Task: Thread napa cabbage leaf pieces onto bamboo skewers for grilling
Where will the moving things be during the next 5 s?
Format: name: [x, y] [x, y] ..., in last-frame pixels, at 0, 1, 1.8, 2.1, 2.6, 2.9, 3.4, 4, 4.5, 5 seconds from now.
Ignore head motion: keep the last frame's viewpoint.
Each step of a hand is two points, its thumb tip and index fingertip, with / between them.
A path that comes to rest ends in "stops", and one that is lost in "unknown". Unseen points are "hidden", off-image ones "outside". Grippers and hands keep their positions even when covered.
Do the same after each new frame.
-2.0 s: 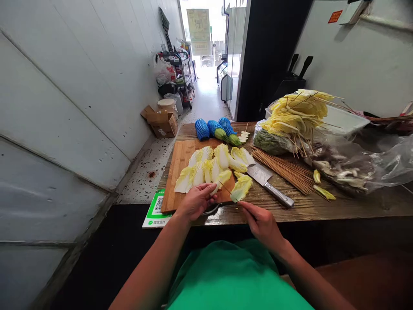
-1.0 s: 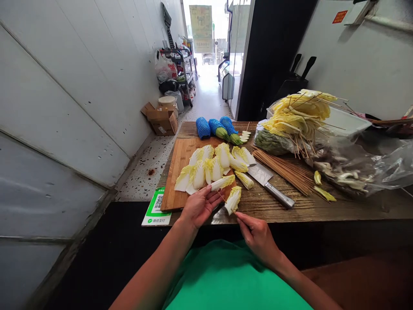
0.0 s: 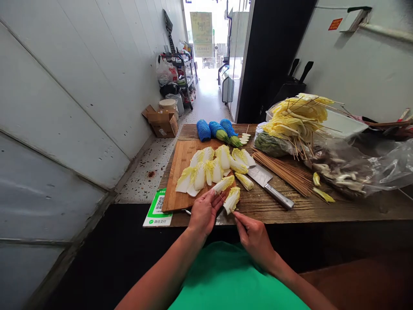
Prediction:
bamboo skewer with cabbage leaves: [232, 201] [225, 190] [228, 189] [234, 191] [243, 186] [246, 186] [241, 188] [235, 195] [239, 194] [242, 192]
small napa cabbage leaf piece: [223, 184] [219, 175] [222, 177] [229, 181] [240, 181] [242, 180] [237, 184] [231, 191] [236, 189] [239, 188]
napa cabbage leaf piece: [210, 172] [210, 172] [210, 172] [210, 172] [210, 172] [210, 172] hidden hidden [207, 163] [206, 171]
napa cabbage leaf piece: [217, 171] [217, 171] [217, 171] [217, 171] [217, 171] [219, 171] [217, 171] [219, 179] [221, 171] [221, 171]
left hand: [216, 191]/[220, 186] [210, 179]/[211, 179] [215, 181]/[217, 181] [221, 186]/[224, 186] [219, 184]/[218, 181] [222, 181]/[214, 179] [216, 179]/[211, 177] [218, 188]/[213, 176] [210, 171]/[207, 167] [203, 178]/[203, 162]
right hand: [237, 221]/[228, 213] [231, 209]/[221, 203] [235, 206]/[226, 201] [239, 211]/[230, 205] [245, 204]/[238, 198] [248, 201]/[241, 199] [245, 204]/[237, 200] [241, 213]/[232, 207] [245, 211]/[237, 205] [248, 209]/[240, 202]

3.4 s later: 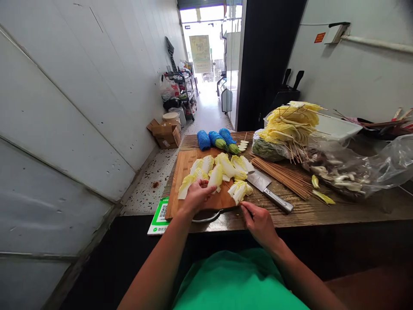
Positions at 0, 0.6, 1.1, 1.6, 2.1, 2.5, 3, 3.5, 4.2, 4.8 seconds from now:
bamboo skewer with cabbage leaves: [239, 193] [234, 200] [238, 198] [241, 197] [236, 199] [233, 206] [234, 205] [235, 206] [235, 205] [233, 201]
small napa cabbage leaf piece: [236, 189] [230, 196] [235, 194] [237, 193] [232, 195] [229, 202] [229, 201] [231, 202] [231, 202] [229, 198]
napa cabbage leaf piece: hidden hidden [206, 170] [206, 177] [215, 186] [217, 187] stops
left hand: [215, 185]/[211, 183] [217, 193]/[213, 182] [209, 178]/[207, 174] [204, 184]/[203, 170] [216, 195]/[214, 191] [209, 193]/[212, 191] [210, 194]/[213, 189] [212, 194]/[214, 191] [214, 195]/[216, 191] [215, 195]/[218, 191]
right hand: [243, 208]/[236, 205] [240, 217]/[232, 212] [244, 215]/[236, 209] [247, 212]/[239, 206] [243, 217]/[235, 210] [240, 223]/[232, 217] [240, 222]/[233, 217] [242, 223]/[235, 217] [242, 222]/[234, 216] [240, 219]/[232, 212]

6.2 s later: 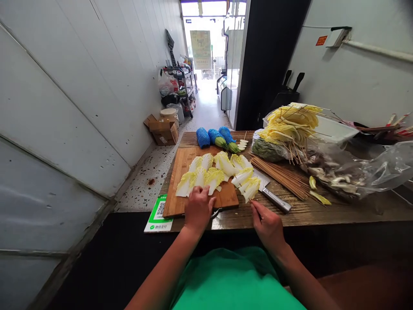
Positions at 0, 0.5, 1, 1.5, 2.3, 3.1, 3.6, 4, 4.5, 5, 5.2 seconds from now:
bamboo skewer with cabbage leaves: [249, 188] [251, 188] [255, 189] [244, 191] [233, 204] [235, 203] [236, 204] [235, 203] [235, 203] [229, 199] [228, 198]
small napa cabbage leaf piece: [246, 184] [248, 184] [253, 184] [242, 187] [229, 201] [231, 200] [233, 201] [231, 200] [231, 199] [226, 194] [226, 194]
napa cabbage leaf piece: [241, 177] [244, 177] [248, 178] [237, 179] [224, 193] [225, 193] [227, 194] [226, 193] [225, 193] [222, 187] [219, 188]
napa cabbage leaf piece: hidden [220, 174] [218, 177] [216, 180] [215, 189] [217, 187] [218, 188] [218, 187] [218, 186] [214, 181] [212, 181]
broad napa cabbage leaf piece: [200, 177] [203, 165] [200, 179] stops
left hand: [215, 197]/[212, 188] [202, 179]/[202, 175] [232, 178]/[230, 183] [207, 183]/[205, 181] [211, 196]/[211, 189] [210, 191]/[214, 189] [212, 193]/[216, 189] [213, 193]/[216, 190] [214, 193]/[217, 191] [214, 190]/[217, 185] [222, 195]/[224, 191]
right hand: [253, 207]/[248, 201] [256, 207]/[251, 201] [261, 207]/[255, 200] [252, 210]/[246, 203] [241, 223]/[234, 216] [244, 223]/[236, 216] [246, 223]/[238, 217] [245, 223]/[237, 216] [244, 222]/[237, 216] [235, 214]/[229, 213] [231, 215]/[226, 217]

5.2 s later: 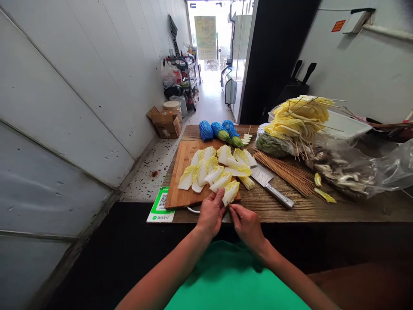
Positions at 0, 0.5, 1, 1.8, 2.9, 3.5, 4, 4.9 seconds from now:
bamboo skewer with cabbage leaves: [230, 193] [227, 193] [228, 193] [227, 198] [227, 200] [227, 199] [229, 194] [230, 168]
small napa cabbage leaf piece: [227, 189] [226, 189] [224, 189] [224, 195] [223, 197] [224, 195] [226, 191] hidden
napa cabbage leaf piece: [221, 182] [220, 182] [219, 182] [219, 183] [219, 190] [219, 189] [221, 185] [218, 157]
napa cabbage leaf piece: [214, 175] [213, 176] [213, 175] [211, 177] [212, 183] [214, 181] [216, 177] [212, 146]
left hand: [224, 189]/[226, 186] [225, 194]/[226, 192] [225, 193]/[227, 192] [216, 186]/[218, 184] [212, 186]/[215, 184] [208, 184]/[212, 181] [208, 181]/[214, 179] [217, 174]/[215, 170]
right hand: [233, 209]/[227, 211] [234, 216]/[226, 216] [235, 216]/[225, 212] [236, 221]/[227, 216] [236, 222]/[227, 217] [236, 222]/[227, 216] [239, 216]/[232, 211] [243, 195]/[235, 196]

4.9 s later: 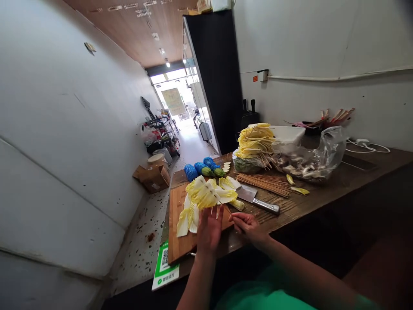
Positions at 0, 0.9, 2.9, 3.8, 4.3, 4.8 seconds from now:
bamboo skewer with cabbage leaves: [216, 199] [220, 190] [261, 93] [259, 124] [260, 120] [264, 123]
napa cabbage leaf piece: [204, 194] [213, 184] hidden hidden hidden hidden
napa cabbage leaf piece: [197, 187] [209, 178] hidden hidden hidden hidden
left hand: [207, 208]/[205, 205] [226, 194]/[227, 192] [211, 179]/[207, 167] [243, 128]/[245, 128] [246, 127]/[248, 126] [260, 131]/[259, 127]
right hand: [232, 218]/[229, 221] [234, 210]/[232, 216] [277, 104]/[274, 107] [276, 126]/[276, 130] [273, 122]/[270, 125] [267, 131]/[267, 133]

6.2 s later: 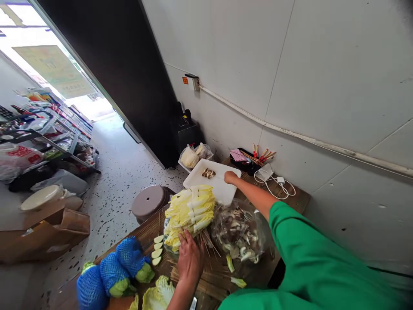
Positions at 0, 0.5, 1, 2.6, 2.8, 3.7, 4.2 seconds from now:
stack of cabbage skewers: [191, 212] [191, 212] [191, 212] [193, 212] [192, 211] [192, 182] [210, 173]
mushroom skewers: [208, 173] [208, 173] [207, 174] [252, 198] [252, 198] [252, 198] hidden
left hand: [199, 243]/[186, 232] [198, 243]/[186, 233] [198, 243]/[185, 232] [194, 244]/[191, 232] [195, 248]/[193, 232] [214, 225]/[202, 211] [229, 199]/[222, 190]

